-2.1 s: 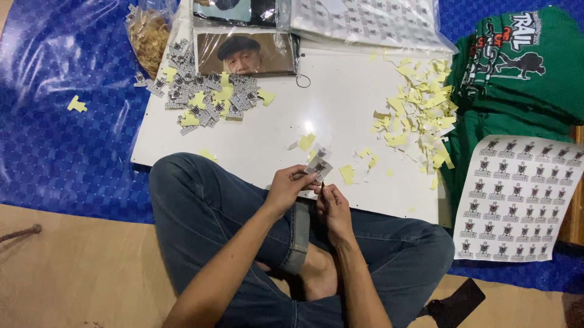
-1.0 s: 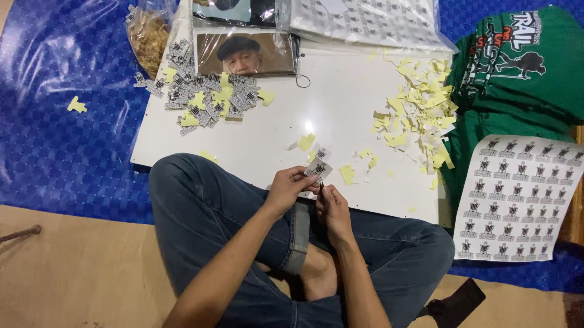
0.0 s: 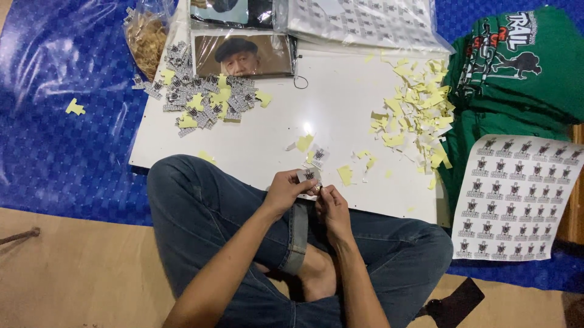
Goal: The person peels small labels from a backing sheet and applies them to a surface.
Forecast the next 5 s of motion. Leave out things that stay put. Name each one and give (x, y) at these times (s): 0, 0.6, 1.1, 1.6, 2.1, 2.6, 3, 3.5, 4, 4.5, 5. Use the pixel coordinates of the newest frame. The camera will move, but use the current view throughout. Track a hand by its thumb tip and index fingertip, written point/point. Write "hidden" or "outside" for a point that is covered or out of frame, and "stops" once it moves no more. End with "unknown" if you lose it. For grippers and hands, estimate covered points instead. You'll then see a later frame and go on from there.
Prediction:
right hand: (323, 188)/(321, 198) (324, 188)/(317, 195) (326, 187)/(317, 193) (324, 188)/(316, 195) (324, 188)/(318, 197) (324, 188)/(321, 197) (323, 188)/(320, 200) (323, 188)/(321, 201) (319, 191)/(319, 195) (328, 185)/(315, 188) (320, 188)/(317, 197)

